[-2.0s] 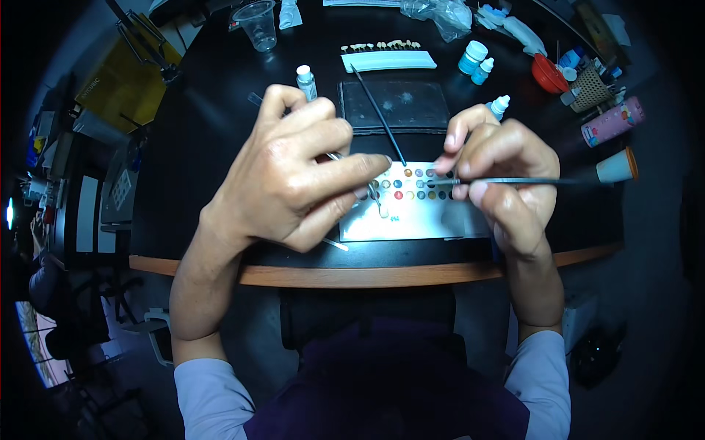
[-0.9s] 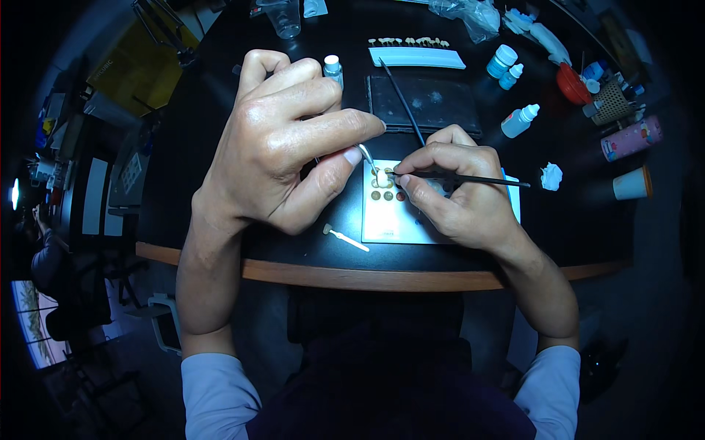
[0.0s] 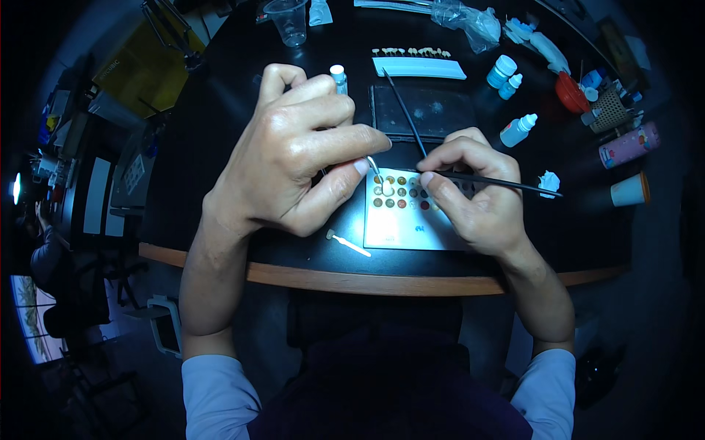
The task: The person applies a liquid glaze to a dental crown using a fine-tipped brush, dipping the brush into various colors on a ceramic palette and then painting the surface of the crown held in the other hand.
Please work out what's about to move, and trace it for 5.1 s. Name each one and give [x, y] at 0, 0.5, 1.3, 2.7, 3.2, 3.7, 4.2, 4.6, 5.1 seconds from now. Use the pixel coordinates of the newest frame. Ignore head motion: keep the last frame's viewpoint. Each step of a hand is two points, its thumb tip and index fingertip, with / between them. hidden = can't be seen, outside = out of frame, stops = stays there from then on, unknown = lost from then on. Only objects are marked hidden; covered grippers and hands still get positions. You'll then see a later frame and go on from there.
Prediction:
fine-tipped black brush: [490, 181] [514, 247] [507, 254] [508, 255] [507, 257] [508, 259] [508, 255] [508, 256] [508, 261]
metal tweezers: [334, 137] [365, 158] [367, 165] [368, 166] stops
dental crown: [387, 188] [405, 221] [406, 232] [406, 234] stops
left hand: [354, 175]/[376, 140] [373, 202]/[397, 180] [379, 206]/[394, 192] [379, 208]/[399, 194] [378, 209]/[400, 194] [377, 208]/[402, 194] [376, 209]/[402, 194] [378, 211]/[400, 195] [382, 214]/[399, 197]
right hand: [431, 182]/[429, 172] [461, 240]/[476, 237] [450, 243]/[468, 244] [452, 244]/[468, 248] [453, 249]/[470, 250] [452, 251]/[469, 251] [454, 246]/[468, 247] [456, 247]/[469, 247] [459, 253]/[471, 252]

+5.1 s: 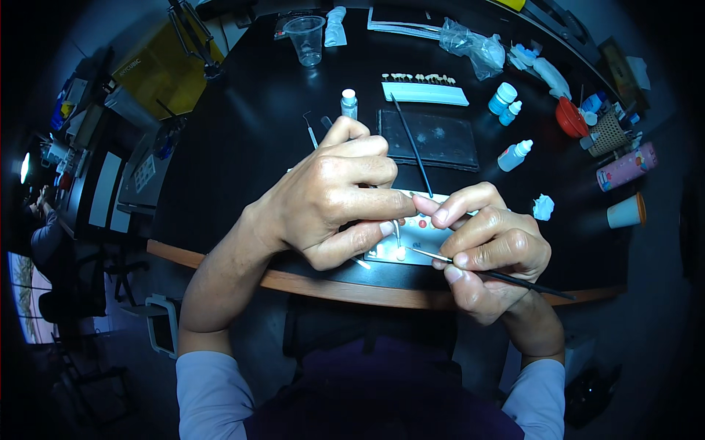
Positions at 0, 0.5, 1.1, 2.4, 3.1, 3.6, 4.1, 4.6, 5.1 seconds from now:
left hand: [380, 229]/[396, 214] [383, 236]/[409, 205] [366, 234]/[395, 206] [366, 232]/[392, 207] [367, 234]/[392, 207] [367, 233]/[384, 211] [371, 229]/[382, 214] [377, 237]/[414, 207] [381, 234]/[406, 215]

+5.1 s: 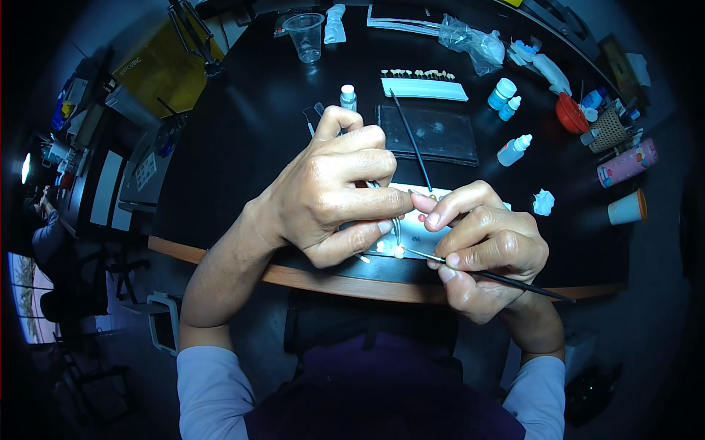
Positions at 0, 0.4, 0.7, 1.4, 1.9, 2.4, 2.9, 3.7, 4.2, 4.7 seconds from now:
left hand: [379, 227]/[404, 208] [377, 226]/[401, 211] [376, 225]/[402, 209] [382, 225]/[386, 210] [366, 222]/[395, 199] stops
right hand: [446, 262]/[454, 263] [444, 266]/[453, 266] [443, 269]/[450, 267] [461, 261]/[469, 263] [449, 252]/[460, 259] [449, 256]/[460, 263] stops

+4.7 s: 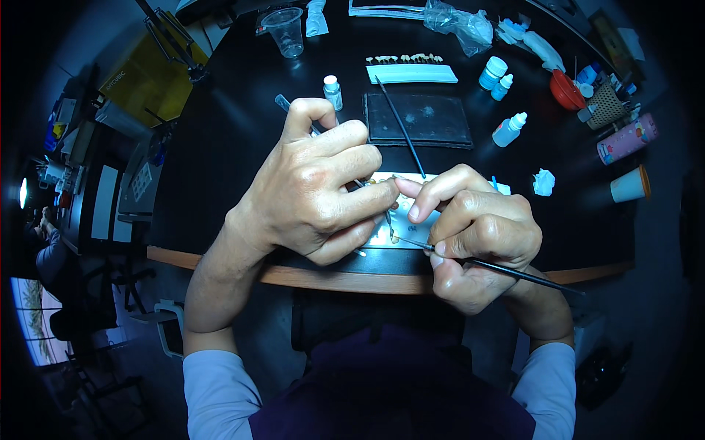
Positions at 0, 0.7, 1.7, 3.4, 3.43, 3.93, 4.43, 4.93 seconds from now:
left hand: [358, 219]/[384, 186] [357, 220]/[384, 187] [365, 217]/[364, 204] [369, 221]/[398, 191] [368, 221]/[397, 191] [367, 217]/[374, 202] stops

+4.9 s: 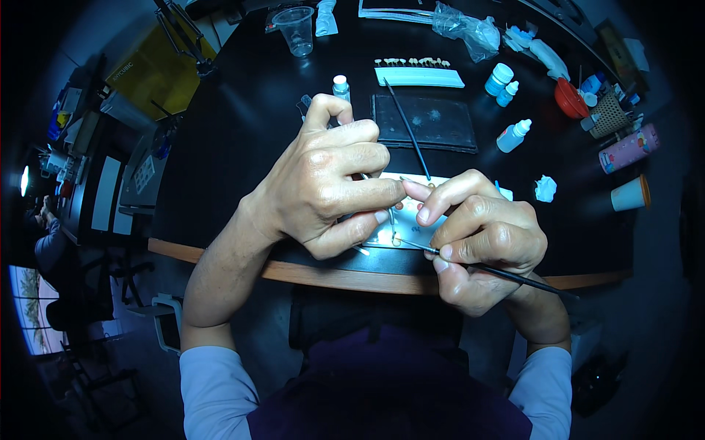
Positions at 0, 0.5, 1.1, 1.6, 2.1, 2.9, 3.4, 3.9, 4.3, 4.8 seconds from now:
left hand: [372, 216]/[380, 200] [372, 218]/[395, 194] [372, 222]/[405, 191] [375, 219]/[394, 200] [374, 218]/[389, 200] [375, 219]/[398, 198] [373, 223]/[401, 195] [371, 218]/[388, 200] [369, 219]/[390, 199] [373, 220]/[397, 195]

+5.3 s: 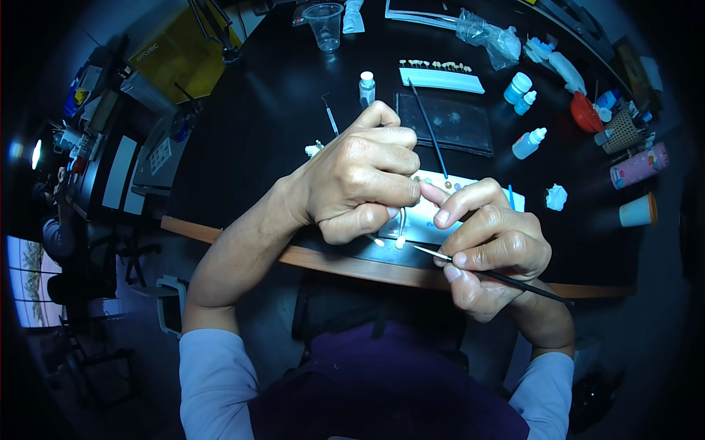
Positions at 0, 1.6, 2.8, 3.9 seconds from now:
fine-tipped black brush: [492, 275] [481, 293] stops
right hand: [448, 262]/[458, 263] [436, 271]/[442, 276] [437, 269]/[453, 279] [438, 272]/[445, 283]

